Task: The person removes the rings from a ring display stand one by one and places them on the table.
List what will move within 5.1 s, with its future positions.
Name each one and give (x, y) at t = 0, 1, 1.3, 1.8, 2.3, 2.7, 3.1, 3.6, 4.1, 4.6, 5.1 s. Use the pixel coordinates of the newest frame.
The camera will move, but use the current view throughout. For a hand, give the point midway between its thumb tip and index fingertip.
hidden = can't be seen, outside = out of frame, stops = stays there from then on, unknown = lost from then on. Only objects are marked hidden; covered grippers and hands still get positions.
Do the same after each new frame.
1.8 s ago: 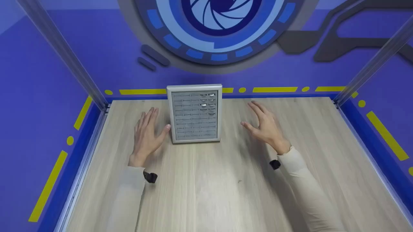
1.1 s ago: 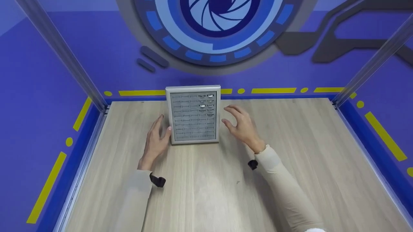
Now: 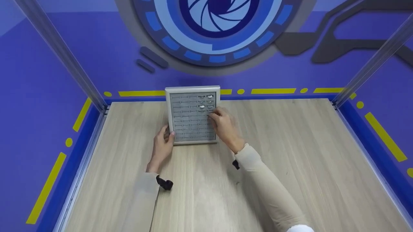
thin dark metal ring: (209, 115) (211, 115) (212, 115) (215, 116) (223, 119) (228, 122) (230, 125) (230, 131) (229, 135) stops
right hand: (212, 119) (214, 118) (215, 119) (219, 120) (226, 124) (231, 127) (233, 130) (232, 135) (232, 138) stops

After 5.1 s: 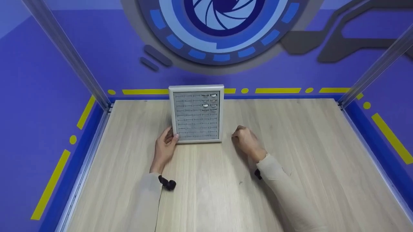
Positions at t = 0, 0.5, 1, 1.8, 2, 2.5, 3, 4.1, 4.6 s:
thin silver ring: (214, 110) (214, 110) (214, 110) (214, 110) (214, 110) (213, 110) (214, 110) (219, 113) (224, 116)
right hand: (236, 139) (234, 133) (229, 124) (219, 115) (217, 115) (217, 113) (217, 113) (223, 117) (228, 120)

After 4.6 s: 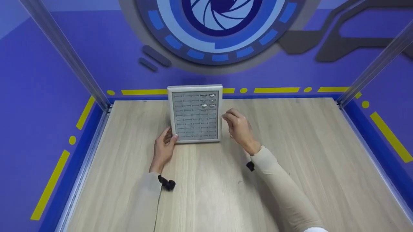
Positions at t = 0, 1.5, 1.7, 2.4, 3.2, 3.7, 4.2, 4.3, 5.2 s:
thin silver ring: (223, 116) (238, 127) (239, 130) (238, 134) (238, 136) (238, 136) hidden hidden hidden
right hand: (226, 120) (242, 132) (242, 133) (242, 137) (242, 138) (241, 138) (239, 135) (237, 132) (221, 113)

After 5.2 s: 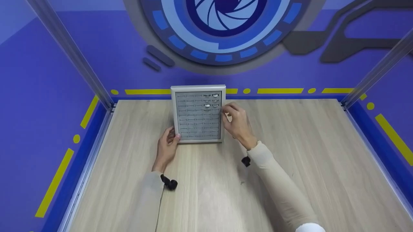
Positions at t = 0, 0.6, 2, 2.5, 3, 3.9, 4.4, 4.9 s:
slim silver ring: (216, 105) (215, 106) (216, 106) (220, 108) (226, 112) (240, 119) (247, 123) (249, 128)
right hand: (224, 114) (218, 109) (219, 109) (224, 112) (229, 116) (244, 124) (249, 128) (252, 134)

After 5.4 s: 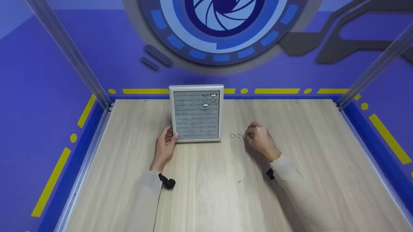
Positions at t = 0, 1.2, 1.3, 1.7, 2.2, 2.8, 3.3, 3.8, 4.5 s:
right hand: (248, 136) (247, 138) (248, 138) (248, 138) (244, 131) (238, 116) (226, 109) (218, 104) (216, 103)

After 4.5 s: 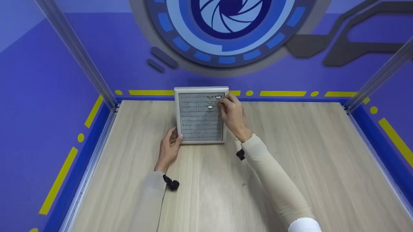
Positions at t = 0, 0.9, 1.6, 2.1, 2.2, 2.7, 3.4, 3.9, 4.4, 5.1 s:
thin gold-toned ring: (218, 102) (220, 103) (224, 109) (228, 115) (230, 117) (235, 123) (238, 130) (238, 135) (238, 140) (237, 144)
right hand: (221, 105) (223, 105) (228, 112) (232, 117) (234, 119) (239, 126) (242, 134) (242, 139) (242, 144) (242, 148)

